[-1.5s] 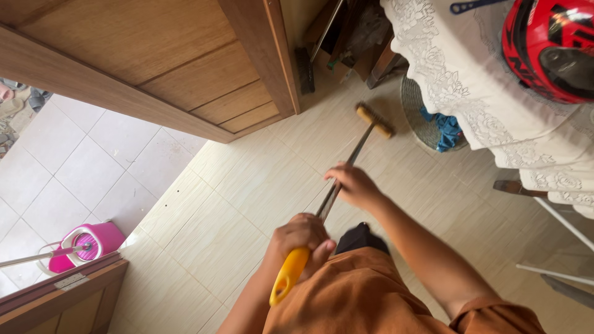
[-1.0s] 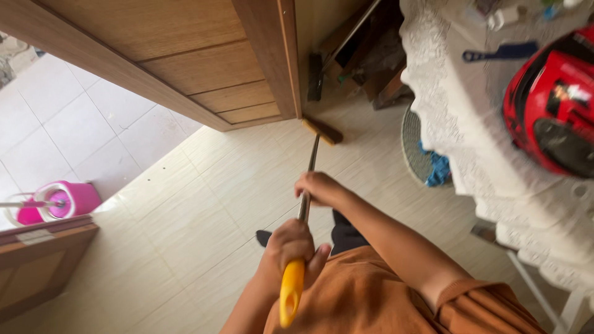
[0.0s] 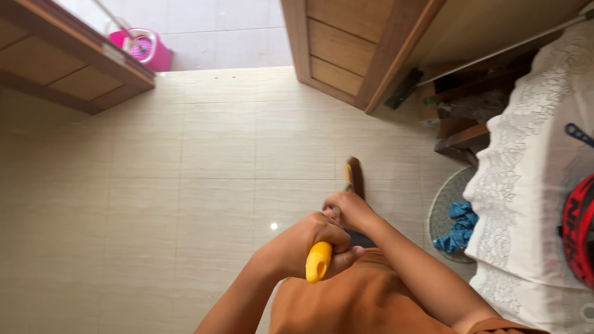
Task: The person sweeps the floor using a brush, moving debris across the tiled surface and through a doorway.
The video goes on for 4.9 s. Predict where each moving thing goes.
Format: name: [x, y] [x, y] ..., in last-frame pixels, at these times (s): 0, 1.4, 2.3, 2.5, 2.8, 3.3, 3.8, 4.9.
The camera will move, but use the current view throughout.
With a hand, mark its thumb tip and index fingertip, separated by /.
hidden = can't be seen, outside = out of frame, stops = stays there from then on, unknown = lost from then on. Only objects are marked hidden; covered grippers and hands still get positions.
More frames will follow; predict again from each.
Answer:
broom with yellow grip: [334, 215] [267, 329] [259, 253] [263, 229] [236, 304] outside outside outside
left hand: [359, 255]/[320, 258] outside [287, 320]/[271, 328] [282, 298]/[273, 310] outside outside outside outside
right hand: [331, 212]/[327, 208] [265, 278]/[257, 272] [270, 221]/[260, 224] [269, 195]/[263, 194] [242, 265]/[233, 264] outside outside outside

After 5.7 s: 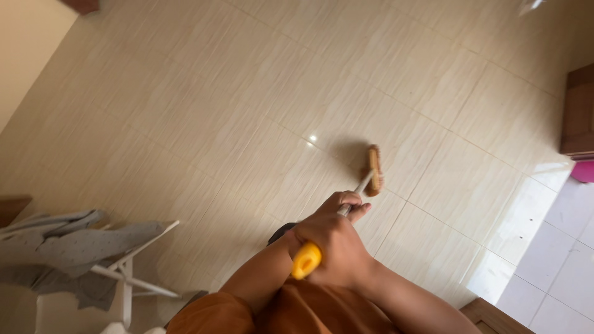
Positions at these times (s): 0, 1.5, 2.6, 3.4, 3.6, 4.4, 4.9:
broom with yellow grip: [344, 210] [272, 197] [320, 247] [348, 261] [385, 272] [466, 300] [537, 294]
left hand: [369, 206]/[356, 211] [298, 211]/[281, 208] [334, 251]/[332, 243] [341, 259]/[337, 248] [383, 268]/[372, 253] [425, 265]/[420, 253] [495, 283]/[484, 266]
right hand: [290, 244]/[306, 251] [204, 196]/[212, 207] [262, 245]/[267, 264] [352, 310]/[359, 324] [354, 288]/[367, 303] outside [591, 330]/outside

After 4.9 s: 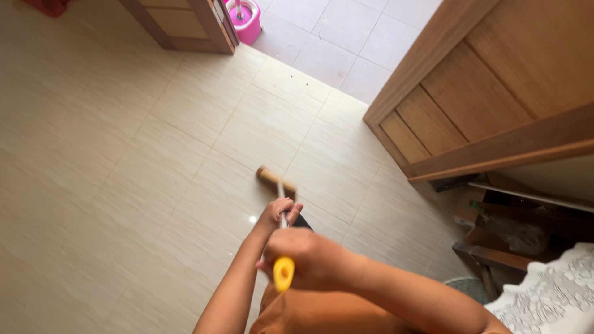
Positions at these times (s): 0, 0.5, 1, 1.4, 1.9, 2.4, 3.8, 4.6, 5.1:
broom with yellow grip: [283, 220] [268, 152] [238, 131] [283, 68] outside [276, 30] outside outside outside
left hand: [301, 206]/[287, 213] [298, 148]/[279, 158] [256, 139]/[244, 148] [307, 72]/[294, 81] [320, 28]/[305, 41] [282, 58]/[271, 64] [242, 6]/[232, 12] outside [226, 9]/[212, 14]
right hand: [261, 275]/[276, 266] [219, 200]/[237, 187] [226, 126]/[237, 123] [250, 85]/[260, 75] outside outside outside outside outside

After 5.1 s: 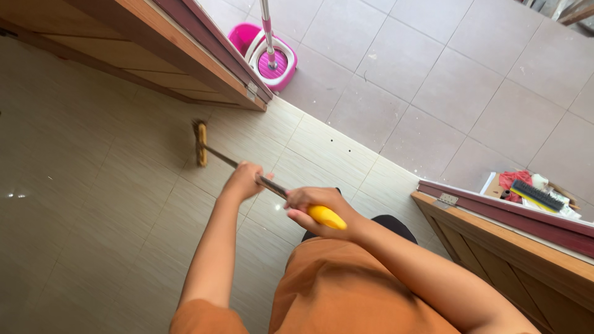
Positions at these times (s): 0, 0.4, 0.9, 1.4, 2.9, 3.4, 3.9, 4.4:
broom with yellow grip: [272, 186] [294, 183] [368, 192] [312, 179] [382, 322] outside outside outside
wooden panel door: [520, 260] [520, 260] [520, 260] [520, 260] [520, 260] [520, 260] outside outside
left hand: [272, 176]/[256, 184] [300, 176]/[284, 180] [381, 173]/[359, 178] [310, 168]/[289, 178] outside outside outside outside
right hand: [291, 216]/[303, 214] [302, 208]/[319, 213] [358, 261]/[394, 273] [348, 203]/[364, 208] [388, 327]/[390, 322] outside outside outside

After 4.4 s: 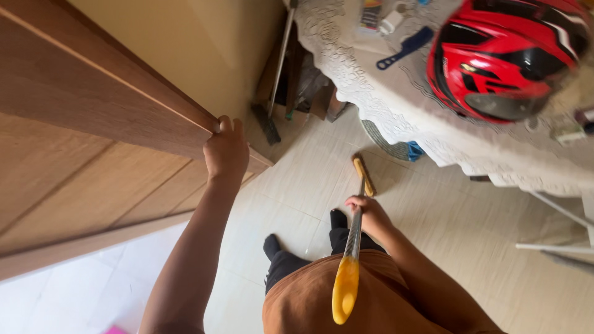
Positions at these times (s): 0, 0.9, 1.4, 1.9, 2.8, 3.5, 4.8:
broom with yellow grip: [355, 232] [326, 233] [298, 230] [284, 243] [320, 239] outside outside
wooden panel door: [107, 153] [138, 325] outside stops
left hand: [248, 142]/[229, 126] [304, 282]/[277, 258] [331, 287]/[307, 270] [334, 302]/[298, 286] [381, 281]/[354, 296] outside outside
right hand: [351, 207]/[347, 205] [331, 200]/[328, 200] [294, 220]/[291, 219] [280, 235]/[272, 228] [307, 215]/[306, 217] [354, 293]/[352, 290] outside

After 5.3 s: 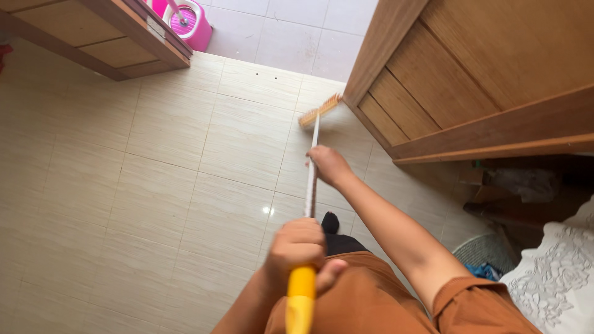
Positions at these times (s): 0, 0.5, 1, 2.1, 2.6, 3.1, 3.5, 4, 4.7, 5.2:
broom with yellow grip: [311, 193] [302, 215] [262, 136] [177, 64] [140, 58] outside [120, 4] [125, 2] outside outside
left hand: [346, 262]/[312, 266] [322, 224]/[293, 231] [259, 180]/[228, 176] [116, 60]/[94, 69] outside outside outside outside outside outside
right hand: [308, 164]/[309, 158] [307, 207]/[305, 206] [271, 120]/[276, 117] [215, 62]/[217, 63] [171, 101]/[177, 102] [210, 11]/[212, 11] [154, 59]/[150, 60] [165, 34]/[158, 35] [158, 3]/outside outside

